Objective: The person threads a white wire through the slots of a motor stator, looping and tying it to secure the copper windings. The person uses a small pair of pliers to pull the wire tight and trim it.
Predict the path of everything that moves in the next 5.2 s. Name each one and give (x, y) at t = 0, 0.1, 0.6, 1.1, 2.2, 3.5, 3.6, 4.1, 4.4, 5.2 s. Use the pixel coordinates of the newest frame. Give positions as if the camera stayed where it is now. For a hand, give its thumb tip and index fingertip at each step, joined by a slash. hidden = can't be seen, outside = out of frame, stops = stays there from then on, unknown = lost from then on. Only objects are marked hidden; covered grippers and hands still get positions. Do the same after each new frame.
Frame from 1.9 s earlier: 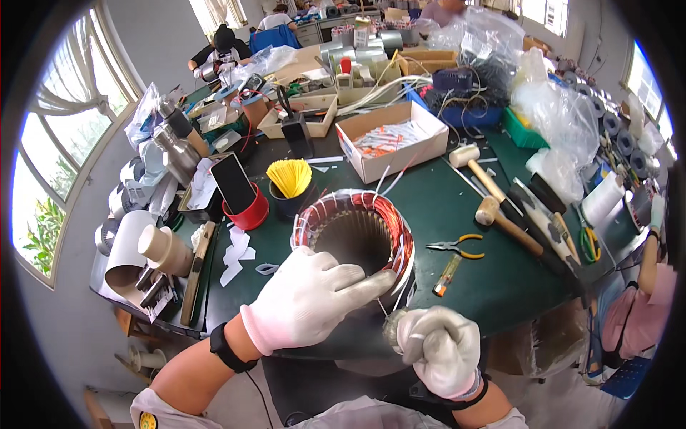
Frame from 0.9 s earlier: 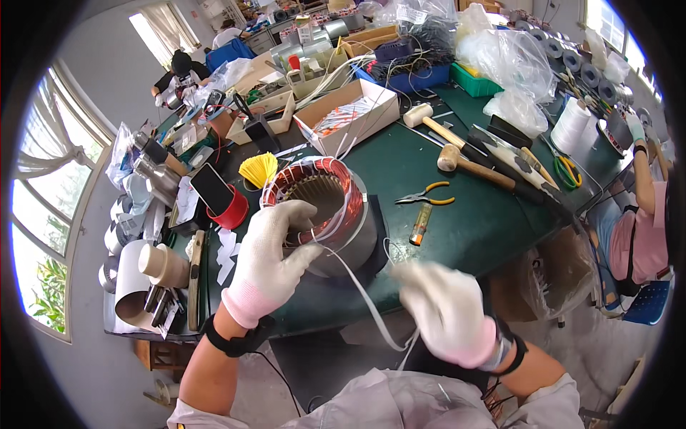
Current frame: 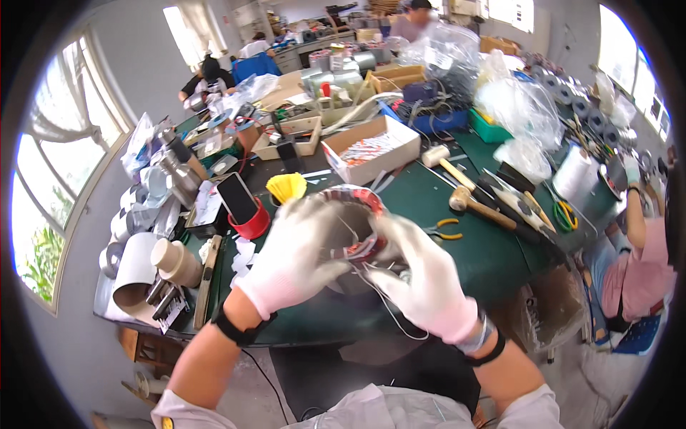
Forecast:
white lacing cord: (392, 315) (392, 319) (365, 295) (403, 295) (352, 258) (364, 312) (368, 310) (364, 275) (350, 265) (374, 298)
thin metal lacing needle: hidden hidden (372, 274) hidden hidden hidden hidden (386, 277) (359, 280) (382, 267)
left hand: (337, 262)/(342, 206) (330, 258)/(324, 199) (337, 271)/(343, 246) (341, 273)/(352, 254) (344, 282)/(359, 260) (339, 278)/(338, 254) (339, 273)/(332, 247) (337, 270)/(331, 241) (342, 272)/(343, 241) (346, 271)/(346, 220)
right hand: (371, 270)/(377, 218) (341, 252)/(336, 216) (379, 304)/(381, 275) (505, 345)/(492, 334) (372, 281)/(360, 293) (363, 274)/(351, 249) (360, 263)/(348, 244) (404, 294)/(400, 271) (368, 286)/(369, 275) (418, 312)/(412, 298)

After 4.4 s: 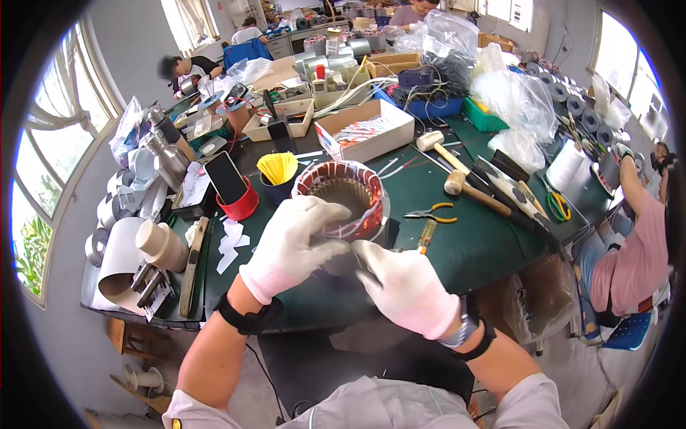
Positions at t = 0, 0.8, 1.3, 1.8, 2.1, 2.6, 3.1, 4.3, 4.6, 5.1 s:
white lacing cord: (348, 242) (373, 277) (371, 280) (376, 281) (410, 284) (366, 265) (359, 249) (359, 259) (363, 273) (352, 288)
thin metal lacing needle: (358, 258) (381, 245) (395, 237) (392, 227) hidden hidden hidden (360, 194) (381, 240) (365, 220)
left hand: (340, 250)/(342, 216) (344, 248)/(345, 195) (343, 249)/(340, 192) (344, 248)/(349, 226) (349, 246)/(356, 229) (351, 247)/(354, 229) (348, 250)/(349, 233) (328, 240)/(351, 216) (331, 237)/(341, 196) (329, 246)/(341, 213)
right hand: (367, 265)/(368, 252) (417, 293)/(411, 279) (406, 259)/(403, 253) (402, 271)/(393, 253) (466, 338)/(458, 342) (377, 306)/(360, 307) (391, 227)/(376, 254) (381, 216)/(363, 205) (401, 248)/(390, 234) (357, 263)/(361, 251)

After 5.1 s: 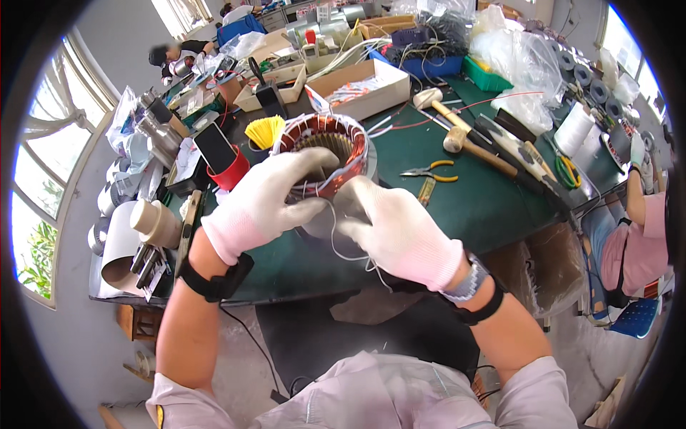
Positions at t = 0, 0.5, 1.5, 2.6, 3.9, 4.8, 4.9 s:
motor stator with copper windings: (327, 163) (328, 169) (323, 166) (309, 169) (328, 163) stops
white lacing cord: (341, 251) (352, 235) (364, 224) (350, 209) (349, 251) (340, 251) (344, 249)
thin metal lacing needle: (348, 172) (329, 150) hidden hidden (352, 198) (370, 206) (372, 207)
left hand: (315, 205)/(327, 169) (315, 196)/(318, 120) (316, 206)/(331, 168) (313, 207)/(322, 186) (318, 209)/(322, 184) (305, 192)/(300, 121) (316, 201)/(314, 133)
right hand: (345, 223)/(349, 208) (337, 185)/(330, 154) (387, 241)/(387, 202) (321, 129)/(307, 149) (369, 213)/(364, 199) (315, 194)/(317, 132) (331, 181)/(329, 163)

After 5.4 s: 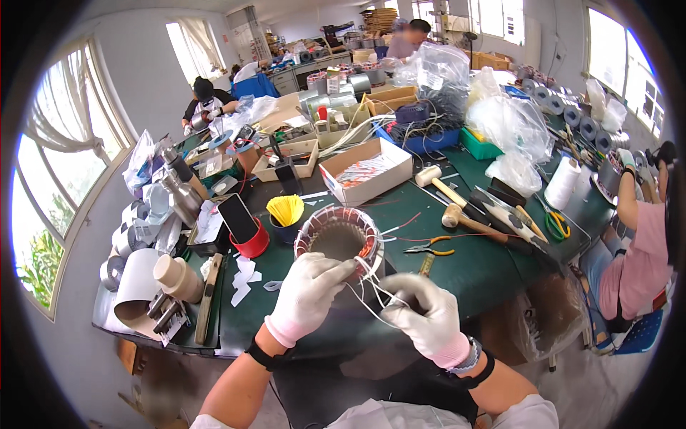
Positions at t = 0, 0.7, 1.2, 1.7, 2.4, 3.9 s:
white lacing cord: (370, 298) (367, 296) (340, 275) (355, 293) stops
thin metal lacing needle: (386, 292) hidden hidden hidden hidden (366, 283)
left hand: (337, 288)/(351, 264) (335, 288)/(350, 268) (335, 291)/(350, 271) (346, 291)/(348, 265) (357, 266)/(348, 265) (330, 284)/(335, 257)
right hand: (382, 316)/(380, 288) (406, 309)/(396, 300) (345, 280)/(341, 292) (357, 303)/(361, 320) (352, 323)/(356, 328) (381, 300)/(378, 291)

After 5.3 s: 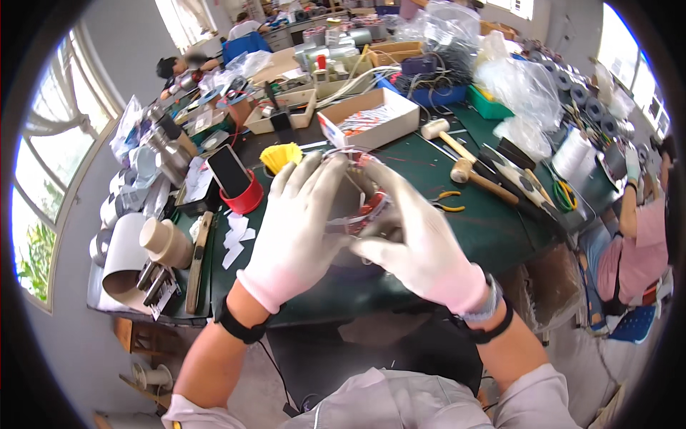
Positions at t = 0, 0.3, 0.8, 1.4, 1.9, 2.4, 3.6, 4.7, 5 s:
motor stator with copper windings: (348, 204) (345, 201) (347, 196) (348, 202) (365, 227) hidden (377, 233) (341, 207) (345, 196)
white lacing cord: hidden (378, 228) (390, 250) (452, 285) hidden hidden hidden (378, 254) (380, 250)
thin metal lacing needle: hidden (408, 217) (426, 276) hidden hidden hidden hidden hidden hidden
left hand: (341, 227)/(342, 163) (348, 242)/(365, 213) (351, 250)/(366, 226) (382, 252)/(392, 227) (386, 273)/(398, 241) unknown
right hand: (356, 242)/(364, 173) (418, 239)/(414, 231) (404, 304)/(400, 263) (494, 287)/(487, 280) (408, 268)/(403, 246) (416, 274)/(410, 256) (424, 215)/(421, 241) (402, 250)/(396, 272) (380, 268)/(384, 279)

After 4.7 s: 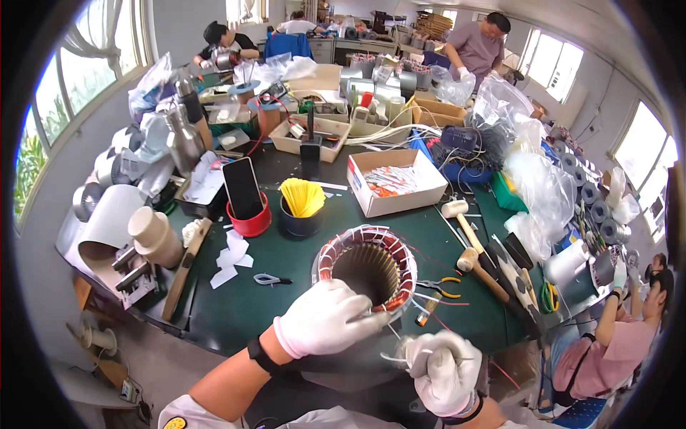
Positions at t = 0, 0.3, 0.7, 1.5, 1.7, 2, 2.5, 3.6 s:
motor stator with copper windings: (366, 275) (377, 271) (377, 274) (378, 278) (376, 274) (381, 272) (385, 289) (371, 276)
white lacing cord: (394, 339) (396, 334) (379, 321) (379, 336) (375, 318) hidden hidden (431, 371)
thin metal lacing needle: hidden hidden hidden (409, 328) (391, 317) (365, 300) hidden hidden
left hand: (371, 328)/(385, 320) (381, 320)/(390, 300) (356, 309)/(368, 292) (358, 308)/(362, 285) (354, 305)/(363, 283) (358, 311)/(377, 277) (355, 296)/(379, 239) (355, 308)/(374, 282)
right hand: (429, 356)/(410, 363) (394, 354)/(393, 361) (377, 363)/(374, 341) (413, 347)/(419, 330) (386, 330)/(390, 323) (377, 330)/(380, 318) (385, 325)/(390, 270) (482, 420)/(476, 405)

